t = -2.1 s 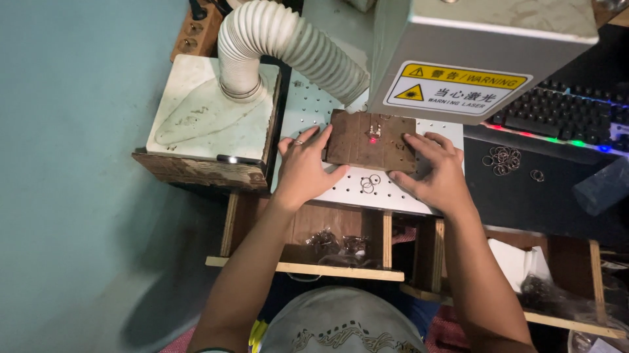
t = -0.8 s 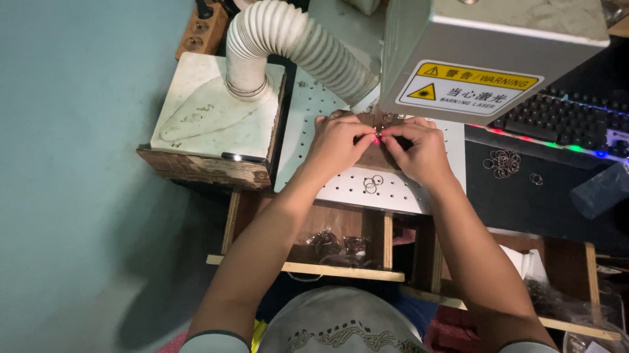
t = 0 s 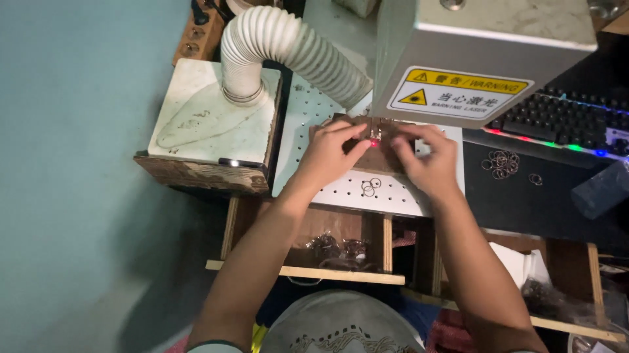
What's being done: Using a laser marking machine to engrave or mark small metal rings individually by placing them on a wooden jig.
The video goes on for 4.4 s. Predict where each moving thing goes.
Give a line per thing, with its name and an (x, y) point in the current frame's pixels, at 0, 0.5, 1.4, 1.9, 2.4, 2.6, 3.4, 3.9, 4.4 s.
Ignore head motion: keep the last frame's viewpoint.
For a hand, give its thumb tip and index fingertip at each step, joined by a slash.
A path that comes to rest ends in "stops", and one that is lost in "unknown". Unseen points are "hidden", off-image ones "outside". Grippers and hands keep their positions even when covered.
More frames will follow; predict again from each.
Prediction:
small metal ring: (369, 191) (369, 191) (369, 191) (369, 191) (371, 178) (372, 173) (376, 148) (377, 145) (374, 140)
left hand: (368, 141)/(366, 129) (344, 171)/(329, 134) (343, 170)/(329, 133) (340, 163)/(329, 139) (369, 188)/(365, 190) (365, 185)/(363, 185) (374, 149)/(375, 143) (371, 151)/(366, 132) (363, 141)/(361, 135)
right hand: (395, 140)/(397, 129) (396, 179)/(408, 141) (396, 182)/(409, 142) (421, 156)/(429, 130) (385, 130)/(380, 128) (389, 114)/(391, 102) (376, 155)/(378, 147) (379, 145)/(383, 140) (386, 146)/(382, 142)

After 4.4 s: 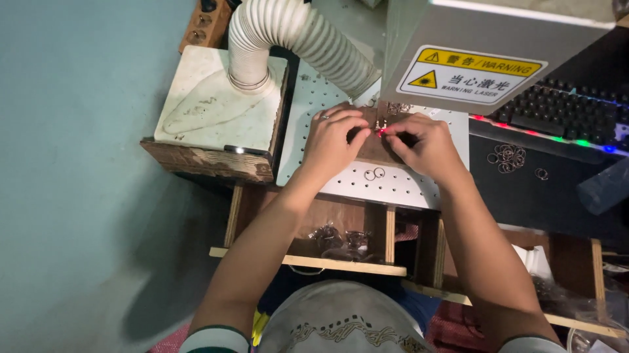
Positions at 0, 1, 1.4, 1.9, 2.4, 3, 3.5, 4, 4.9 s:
small metal ring: (370, 175) (370, 175) (370, 175) (370, 175) (370, 175) (370, 175) (373, 158) (376, 139) (378, 130)
left hand: (368, 131)/(366, 125) (371, 132)/(371, 130) (349, 165)/(334, 120) (348, 163)/(334, 124) (348, 163)/(335, 123) (353, 168)/(357, 159) (369, 180)/(361, 186) (378, 149)/(374, 146) (369, 128)/(372, 125)
right hand: (391, 137)/(387, 132) (388, 132)/(386, 128) (399, 175)/(412, 132) (398, 174)/(410, 133) (398, 172)/(410, 132) (418, 135)/(428, 114) (394, 110)/(394, 105) (380, 146)/(381, 137) (389, 131)/(383, 127)

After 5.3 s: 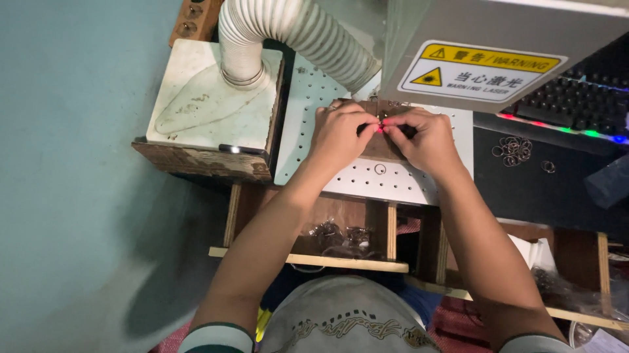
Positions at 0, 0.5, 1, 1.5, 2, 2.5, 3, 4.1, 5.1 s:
small metal ring: (380, 169) (380, 169) (380, 169) (380, 169) (380, 169) (380, 169) hidden (380, 125) (381, 125)
left hand: (375, 128)/(375, 123) (350, 168)/(332, 116) (348, 158)/(334, 121) (348, 159)/(333, 122) (346, 161)/(332, 121) (359, 159)/(359, 154) (379, 179)/(373, 181) (370, 127)/(369, 121) (366, 156)/(340, 113)
right hand: (390, 127)/(387, 122) (401, 172)/(417, 128) (405, 167)/(417, 129) (405, 168)/(418, 130) (403, 169)/(416, 129) (434, 131)/(450, 100) (381, 123)/(381, 119) (391, 132)/(387, 126) (407, 155)/(423, 120)

